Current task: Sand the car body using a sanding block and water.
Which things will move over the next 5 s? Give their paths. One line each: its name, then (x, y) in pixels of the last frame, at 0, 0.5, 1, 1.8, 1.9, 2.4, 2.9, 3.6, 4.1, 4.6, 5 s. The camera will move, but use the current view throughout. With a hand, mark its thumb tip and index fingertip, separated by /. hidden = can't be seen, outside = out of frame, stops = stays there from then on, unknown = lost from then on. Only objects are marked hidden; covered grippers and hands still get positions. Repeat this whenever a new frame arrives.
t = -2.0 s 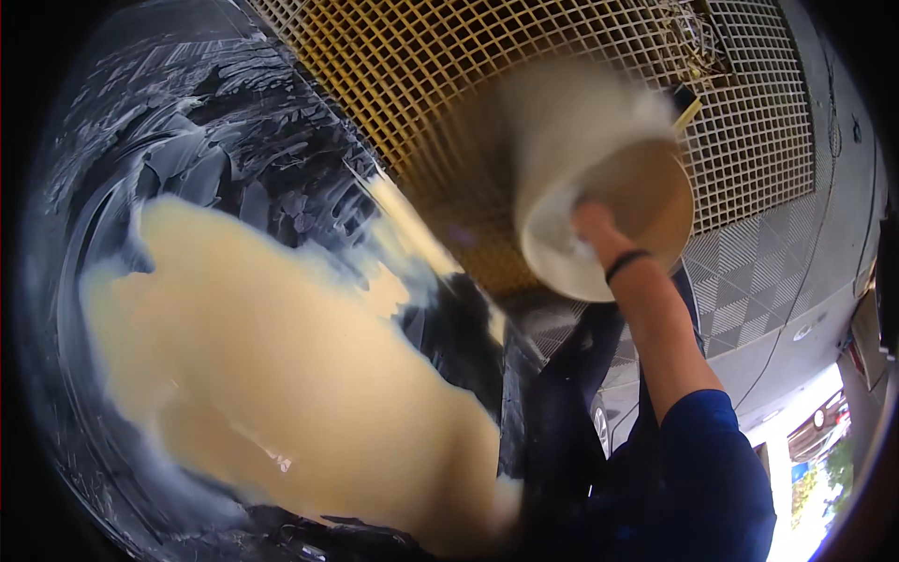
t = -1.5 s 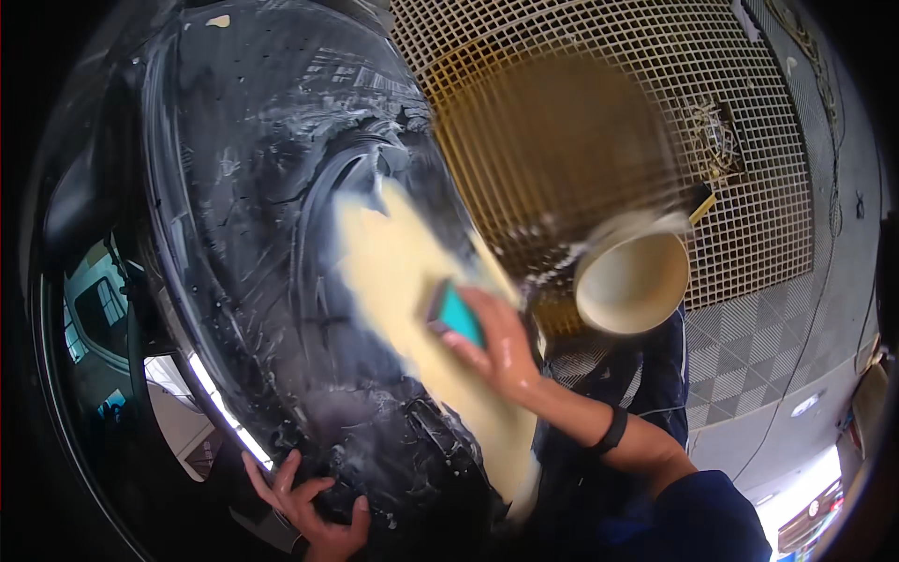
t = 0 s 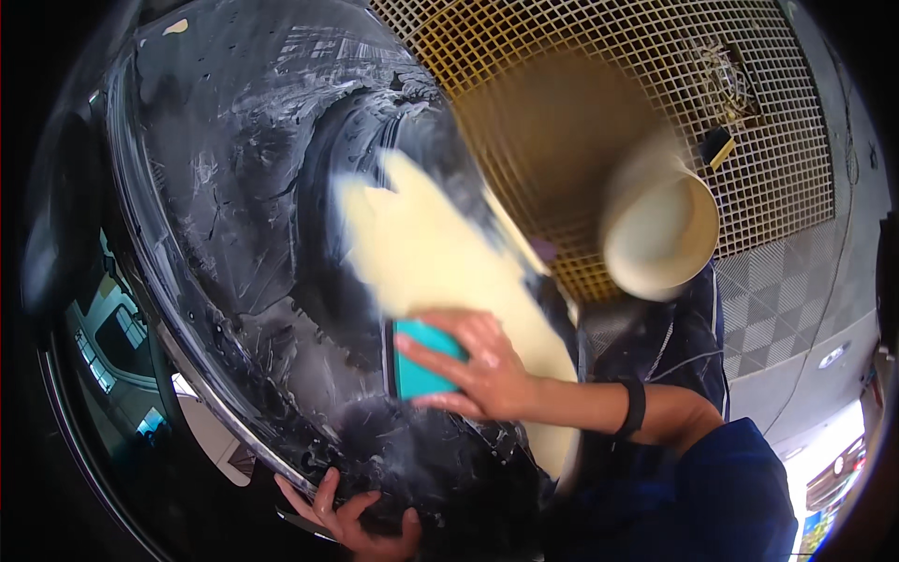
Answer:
teal sanding block with purple sandpaper: (424, 360) (448, 317) (470, 280) (534, 372) (525, 294) (549, 423) (573, 290) (585, 348) (585, 316) (492, 214) (508, 234)
left hand: (409, 508)/(364, 498) (403, 511)/(355, 500) (404, 504)/(360, 492) (391, 503)/(339, 491) (386, 510)/(333, 499) (371, 501)/(326, 486) (374, 505)/(332, 500) (370, 511)/(325, 503) (372, 509)/(323, 504) (373, 522)/(332, 512) (387, 505)/(318, 476)
right hand: (417, 401)/(396, 334) (432, 363)/(430, 298) (456, 310)/(466, 255) (517, 403)/(524, 355) (514, 314)/(525, 272) (535, 450)/(544, 408) (572, 304)/(583, 278) (572, 350)/(568, 304) (572, 314)/(566, 274) (480, 194)/(486, 173) (492, 216)/(495, 191)

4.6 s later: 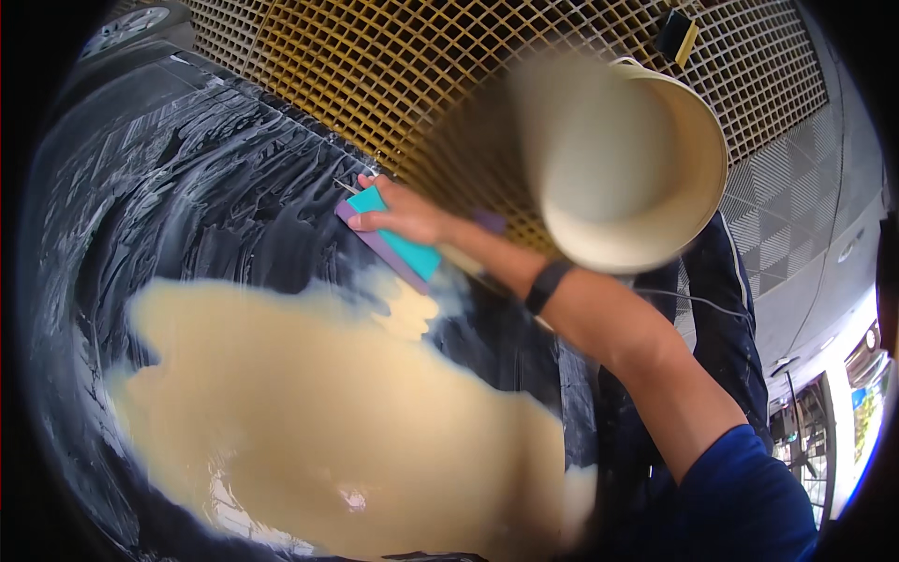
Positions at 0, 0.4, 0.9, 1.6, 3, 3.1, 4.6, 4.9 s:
teal sanding block with purple sandpaper: (389, 237) (417, 259) (530, 345) (614, 195) (493, 270) (493, 272) (373, 163) (378, 176)
left hand: outside outside outside outside outside/(218, 560) outside/(219, 559) outside outside
right hand: (352, 225)/(370, 181) (376, 252)/(387, 201) (503, 346)/(503, 281) (594, 173)/(625, 137) (482, 276)/(481, 250) (481, 283)/(479, 256) (355, 178)/(357, 154) (362, 189)/(365, 161)

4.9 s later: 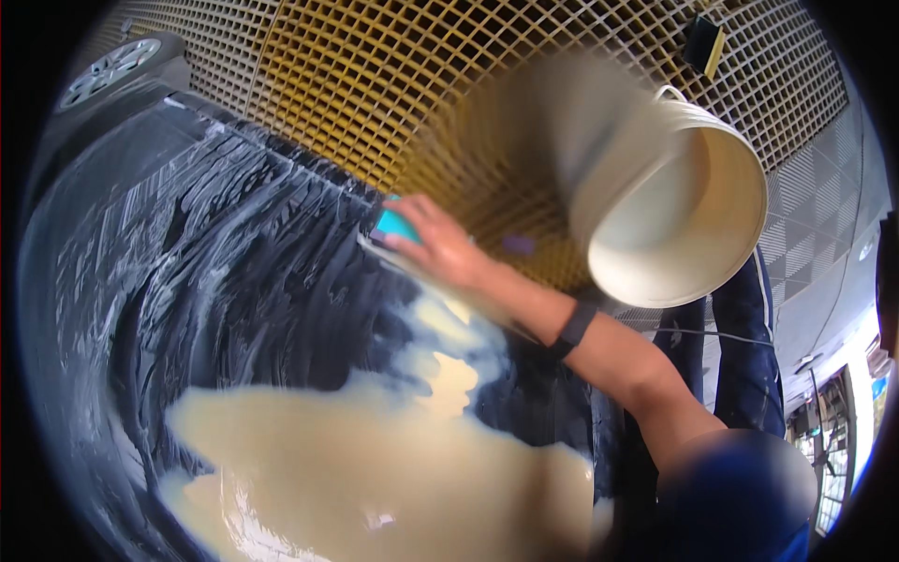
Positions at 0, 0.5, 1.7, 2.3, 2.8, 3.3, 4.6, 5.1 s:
teal sanding block with purple sandpaper: (402, 223) (571, 348) (222, 522) (202, 514) outside (217, 530) (198, 322) (215, 350)
right hand: (387, 241)/(386, 206) (582, 297)/(555, 265) (236, 527)/(172, 482) (207, 530)/(153, 470) outside/(210, 533) (245, 549)/(181, 512) (209, 373)/(202, 304) (223, 394)/(202, 323)

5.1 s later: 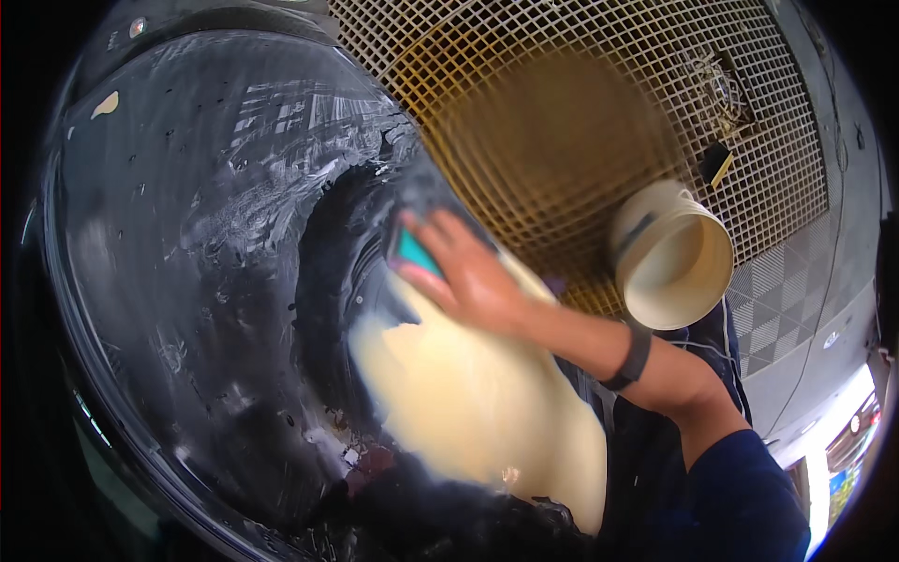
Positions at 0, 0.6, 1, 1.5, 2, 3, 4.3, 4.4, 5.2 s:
teal sanding block with purple sandpaper: (414, 247) (401, 247) (570, 315) (648, 265) (584, 315) hidden (411, 251) (413, 267) (433, 233)
right hand: (400, 285)/(409, 225) (388, 273)/(404, 223) (558, 321)/(573, 282) (637, 257)/(649, 248) (576, 321)/(586, 284) (416, 289)/(415, 237) (398, 297)/(409, 245) (402, 290)/(408, 241) (419, 244)/(426, 210)

